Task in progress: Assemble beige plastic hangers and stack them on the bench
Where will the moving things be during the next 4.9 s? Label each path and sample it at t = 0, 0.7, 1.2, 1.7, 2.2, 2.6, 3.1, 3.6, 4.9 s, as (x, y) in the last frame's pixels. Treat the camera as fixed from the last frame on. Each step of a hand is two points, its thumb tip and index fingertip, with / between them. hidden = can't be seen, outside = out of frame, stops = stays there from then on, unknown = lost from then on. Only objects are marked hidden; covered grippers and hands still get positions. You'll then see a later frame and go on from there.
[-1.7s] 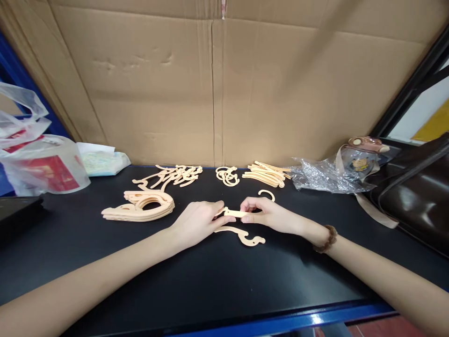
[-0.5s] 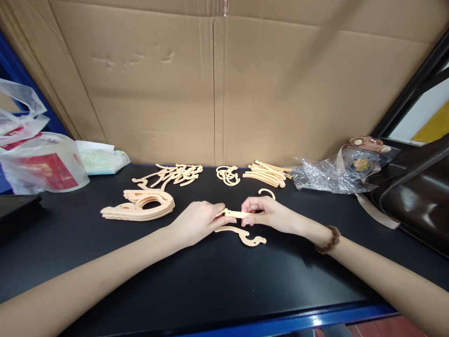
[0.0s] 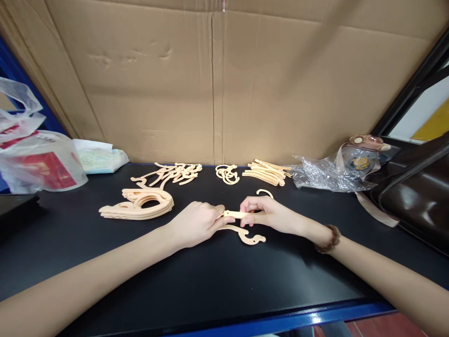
beige folding hanger: (241, 214) (238, 220) (241, 210) (232, 207) (239, 212) (239, 203) (238, 211) (235, 210) (226, 233)
beige notched hanger end piece: (242, 234) (242, 234) (242, 234) (242, 234) (242, 234) (242, 234) (242, 234) (239, 232) (262, 214)
left hand: (232, 217)/(215, 224) (232, 222)/(215, 224) (221, 210)/(220, 214) (213, 193)/(222, 204) (229, 217)/(233, 203) (218, 213)/(228, 211) (209, 205)/(224, 206) (219, 210)/(231, 207) (236, 224)/(231, 226)
right hand: (242, 222)/(244, 219) (240, 217)/(239, 215) (249, 204)/(242, 195) (243, 215)/(245, 214) (245, 214)/(250, 207) (252, 205)/(254, 202) (248, 214)/(243, 209) (241, 242)/(244, 232) (266, 213)/(267, 218)

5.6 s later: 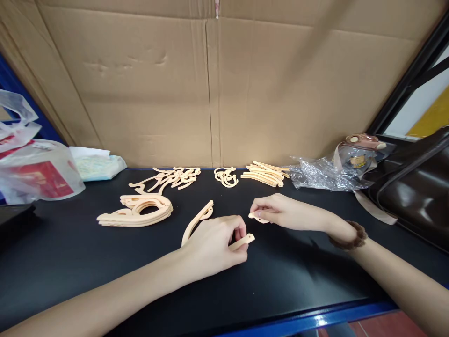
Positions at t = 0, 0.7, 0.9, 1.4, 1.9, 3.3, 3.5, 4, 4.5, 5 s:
beige folding hanger: (196, 225) (193, 224) (189, 225) (197, 228) (196, 230) (197, 226) (243, 233) (234, 241) (244, 252) (235, 221)
beige notched hanger end piece: (261, 219) (265, 238) (265, 238) (269, 237) (269, 245) (268, 233) (276, 215) (262, 198) (244, 199) (260, 200)
left hand: (241, 246)/(240, 243) (249, 247)/(238, 249) (251, 245)/(240, 248) (252, 244)/(243, 245) (253, 250)/(242, 249) (249, 248)/(247, 247) (235, 228)/(246, 225) (208, 220)/(228, 207) (208, 238)/(247, 228) (203, 218)/(217, 210)
right hand: (255, 214)/(257, 223) (256, 236)/(263, 245) (256, 235)/(264, 245) (256, 235)/(264, 247) (258, 243)/(270, 256) (260, 241)/(264, 246) (261, 223)/(277, 229) (262, 217)/(263, 209) (251, 217)/(255, 212) (265, 208)/(267, 205)

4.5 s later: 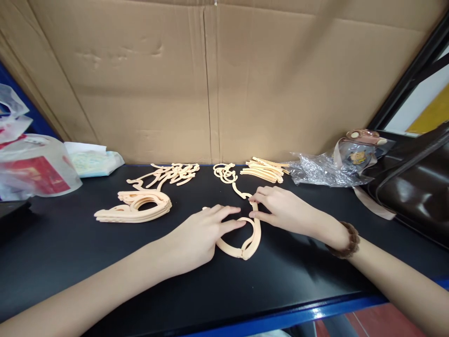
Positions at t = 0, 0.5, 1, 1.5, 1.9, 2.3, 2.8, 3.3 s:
beige folding hanger: (243, 247) (234, 217) (235, 219) (241, 225) (235, 226) (236, 225) (232, 225) (144, 192)
beige notched hanger end piece: (243, 195) (259, 196) hidden hidden hidden hidden hidden hidden
left hand: (207, 234)/(246, 223) (202, 214)/(216, 206) (208, 214)/(219, 210) (223, 233)/(241, 208) (229, 238)/(240, 206) (234, 237)/(242, 208) (235, 243)/(240, 214) (142, 201)/(155, 178)
right hand: (251, 213)/(254, 208) (264, 204)/(266, 201) (262, 204)/(260, 208) (249, 208)/(247, 211) (244, 236)/(237, 216) (247, 247)/(240, 215) (243, 235)/(244, 215) (244, 211)/(242, 206)

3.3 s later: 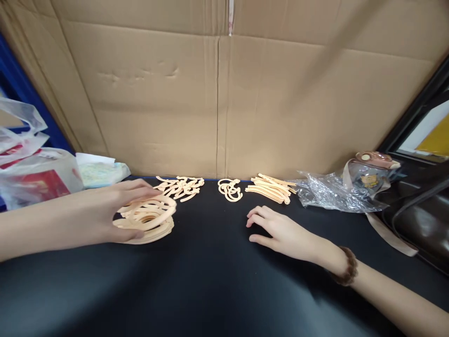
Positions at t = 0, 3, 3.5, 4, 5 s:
beige folding hanger: (149, 212) hidden hidden (142, 221) (142, 221)

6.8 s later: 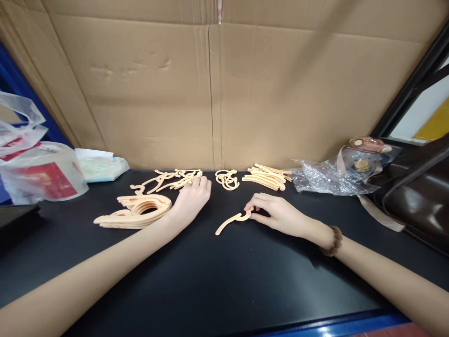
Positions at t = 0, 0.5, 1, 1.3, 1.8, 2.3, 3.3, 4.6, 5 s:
beige notched hanger end piece: (234, 219) (234, 218) (235, 218) (235, 217) (237, 214) (234, 217) (234, 223) (242, 234) (242, 234)
beige notched hanger end piece: (192, 178) (194, 177) (195, 178) (209, 175) (227, 197) (234, 210) (238, 215) stops
beige hanger hook: hidden hidden hidden hidden hidden hidden (232, 191) (224, 203) (227, 203)
left hand: (197, 187)/(202, 190) (196, 185)/(203, 187) (199, 185)/(205, 186) (210, 190)/(220, 189) (215, 193)/(215, 194) (221, 207)/(228, 208) (226, 203)/(235, 203) (212, 204)/(222, 203) (220, 203)/(227, 203)
right hand: (251, 214)/(246, 214) (251, 215)/(246, 215) (251, 216)/(245, 215) (251, 215)/(246, 213) (253, 209)/(251, 204) (253, 211)/(249, 212) (253, 212)/(249, 215) (262, 195)/(259, 195) (247, 213)/(242, 210)

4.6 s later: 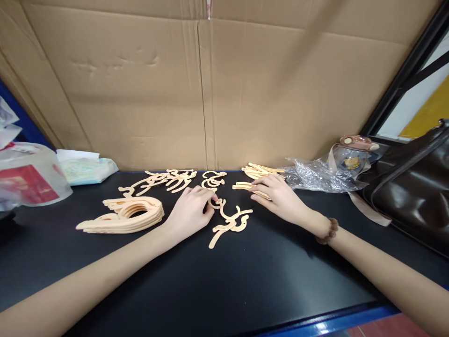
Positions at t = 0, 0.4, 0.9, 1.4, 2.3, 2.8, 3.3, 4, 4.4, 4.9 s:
beige hanger hook: (217, 203) (220, 203) (228, 204) (227, 213) (235, 209) (229, 206) (241, 219) (243, 218) (243, 218) (236, 201)
pair of curved beige hanger arms: (249, 187) (252, 188) (252, 188) (252, 188) (243, 198) (237, 201) (241, 206) (233, 207) stops
left hand: (205, 205)/(215, 204) (213, 204)/(220, 203) (216, 201)/(225, 201) (210, 190)/(219, 188) (223, 216)/(226, 220) (218, 208)/(221, 211) (227, 227)/(230, 230) (216, 217)/(223, 213) (216, 212)/(220, 210) (222, 213)/(225, 201)
right hand: (255, 194)/(252, 195) (240, 213)/(235, 211) (243, 213)/(242, 217) (241, 220)/(237, 221) (252, 200)/(244, 199) (251, 205)/(242, 203) (249, 208)/(242, 204) (245, 228)/(241, 228) (243, 225)/(240, 226) (249, 202)/(243, 205)

